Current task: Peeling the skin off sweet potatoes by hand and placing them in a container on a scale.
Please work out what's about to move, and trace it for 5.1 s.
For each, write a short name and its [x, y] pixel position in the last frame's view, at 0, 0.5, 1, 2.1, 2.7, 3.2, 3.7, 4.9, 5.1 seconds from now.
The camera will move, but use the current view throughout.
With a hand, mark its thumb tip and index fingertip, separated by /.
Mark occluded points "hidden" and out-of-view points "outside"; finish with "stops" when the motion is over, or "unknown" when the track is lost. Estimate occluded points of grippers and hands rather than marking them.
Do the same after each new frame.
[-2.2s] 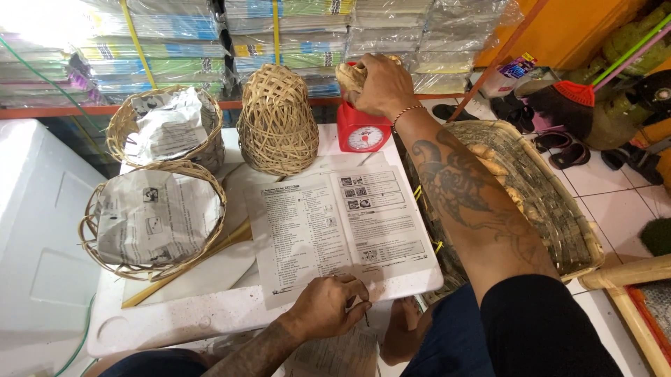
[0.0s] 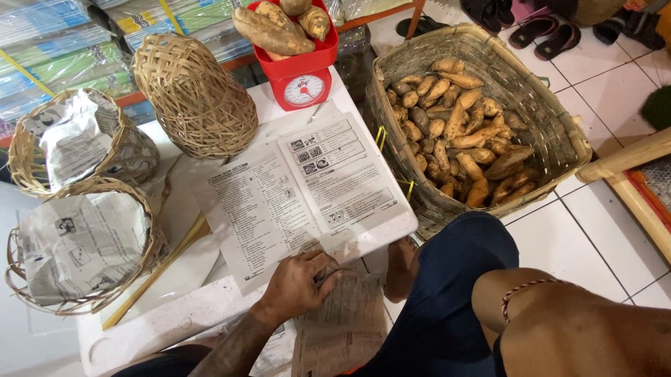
long tapered pale-orange sweet potato: [456, 119] [456, 119] [456, 119] [456, 119] [449, 99] [446, 78] [363, 151] [324, 204] [321, 211]
left hand: [337, 273]/[332, 272] [338, 276]/[329, 276] [335, 274]/[330, 273] [329, 277]/[328, 274] [330, 284]/[324, 283] [334, 272]/[333, 271] [332, 237]/[335, 213] [316, 210]/[342, 218] [334, 222]/[341, 219]

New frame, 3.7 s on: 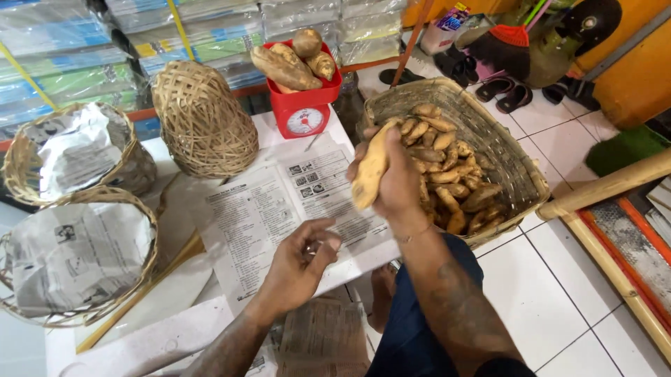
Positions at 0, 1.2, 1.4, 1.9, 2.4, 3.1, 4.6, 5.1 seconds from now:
long tapered pale-orange sweet potato: [372, 165] [335, 213] [334, 218] [339, 216] [332, 222] [331, 228] [321, 236] [320, 229]
left hand: [334, 250]/[336, 228] [319, 225]/[340, 234] [336, 236]/[340, 234] [320, 228]/[341, 240] [304, 222]/[336, 249] [302, 222]/[339, 252] [302, 213]/[334, 237] [309, 214]/[326, 204]
right hand: [394, 134]/[366, 136] [335, 194]/[321, 185] [347, 184]/[327, 198] [353, 177]/[328, 195] [348, 185]/[318, 200] [344, 185]/[326, 206] [327, 194]/[322, 196] [332, 185]/[312, 198]

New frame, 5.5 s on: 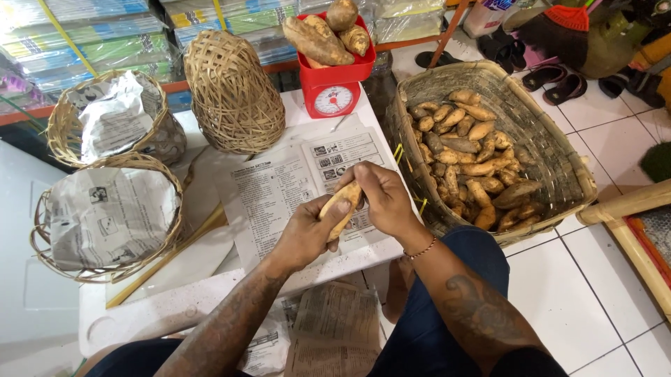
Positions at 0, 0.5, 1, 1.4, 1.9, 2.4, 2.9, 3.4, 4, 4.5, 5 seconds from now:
left hand: [343, 206]/[348, 217] [339, 202]/[346, 198] [347, 212]/[347, 196] [340, 212]/[350, 204] [347, 214]/[339, 206] [321, 192]/[337, 219] [313, 190]/[343, 211] [319, 195]/[342, 205] [349, 227]/[357, 202] [342, 242]/[361, 194] [310, 186]/[333, 208]
right hand: [361, 166]/[340, 180] [343, 192]/[335, 182] [336, 187]/[343, 186] [348, 174]/[338, 182] [344, 177]/[338, 187] [334, 207]/[325, 184] [327, 201]/[330, 175] [340, 196]/[331, 182] [355, 171]/[358, 194] [363, 163]/[365, 190] [317, 222]/[335, 168]

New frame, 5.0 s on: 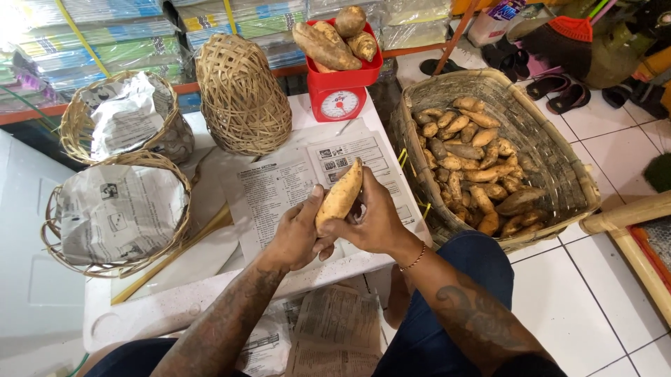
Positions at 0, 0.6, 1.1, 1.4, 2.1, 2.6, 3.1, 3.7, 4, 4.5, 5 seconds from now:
long tapered pale-orange sweet potato: [340, 196] [343, 195] [356, 203] [349, 214] [352, 210] [346, 201] [350, 201] [345, 207] [346, 206] [349, 204] [340, 197]
left hand: [317, 186]/[338, 209] [317, 177]/[342, 207] [351, 215]/[356, 225] [362, 238]/[354, 212] [366, 237]/[346, 214] [352, 225]/[337, 202] [360, 228]/[353, 202] [321, 190]/[348, 229] [323, 195]/[340, 232] [333, 194]/[345, 227] [327, 198]/[336, 200]
right hand: [323, 221]/[342, 169] [353, 188]/[341, 196] [379, 164]/[352, 186] [362, 176]/[350, 191] [365, 169]/[354, 187] [336, 187]/[345, 183] [335, 194]/[351, 159] [370, 169]/[354, 172] [351, 179]/[354, 177] [364, 172]/[357, 174] [347, 182]/[351, 179]

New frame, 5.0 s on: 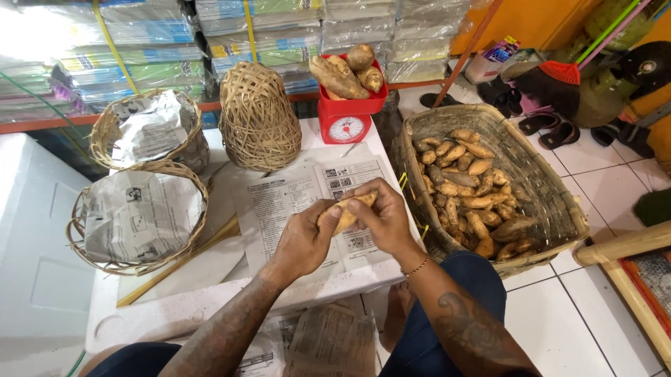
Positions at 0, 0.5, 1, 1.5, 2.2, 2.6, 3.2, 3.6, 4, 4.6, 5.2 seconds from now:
long tapered pale-orange sweet potato: [347, 210] [342, 218] [379, 96] [344, 44] [341, 55] [342, 56] [342, 57] [343, 57] [342, 56] [342, 56] [347, 67]
left hand: [336, 211]/[343, 213] [317, 205]/[335, 209] [343, 287]/[352, 277] [359, 331]/[364, 313] [355, 337]/[360, 318] [355, 336]/[358, 318] [354, 336]/[358, 315] [353, 336]/[357, 316] [352, 337]/[357, 316] [352, 336]/[356, 315] [347, 332]/[358, 319]
right hand: [354, 197]/[357, 195] [342, 234]/[334, 201] [376, 116]/[385, 95] [345, 60]/[358, 51] [339, 65]/[355, 61] [338, 66]/[358, 62] [340, 71]/[359, 61] [339, 69]/[359, 61] [339, 67]/[360, 60] [339, 65]/[361, 58] [451, 66]/[456, 97]

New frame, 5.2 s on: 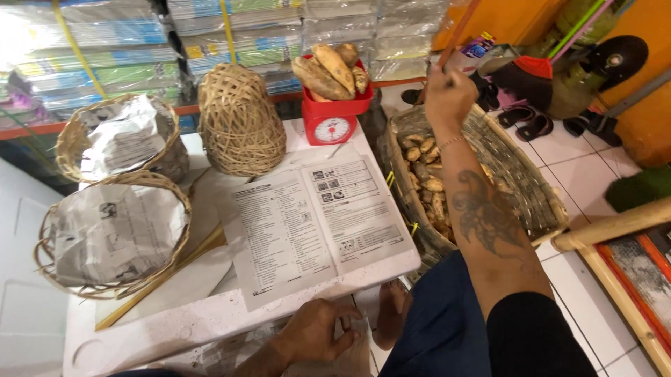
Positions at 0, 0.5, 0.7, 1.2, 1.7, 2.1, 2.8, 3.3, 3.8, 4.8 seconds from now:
left hand: [348, 336]/[358, 321] [341, 317]/[345, 306] [340, 317]/[347, 305] [341, 317]/[343, 307] [340, 323]/[344, 309] [341, 332]/[346, 315] [340, 331]/[345, 315] [334, 330]/[339, 316] [337, 325]/[338, 318] [340, 323]/[344, 319]
right hand: [436, 65]/[442, 96] [530, 153]/[528, 172] [515, 171]/[508, 173] [518, 175]/[518, 181] [543, 180]/[533, 183] [550, 185]/[546, 186] [524, 186]/[524, 184] [456, 183]/[457, 183] [447, 191]/[441, 170] [436, 182]/[445, 164]

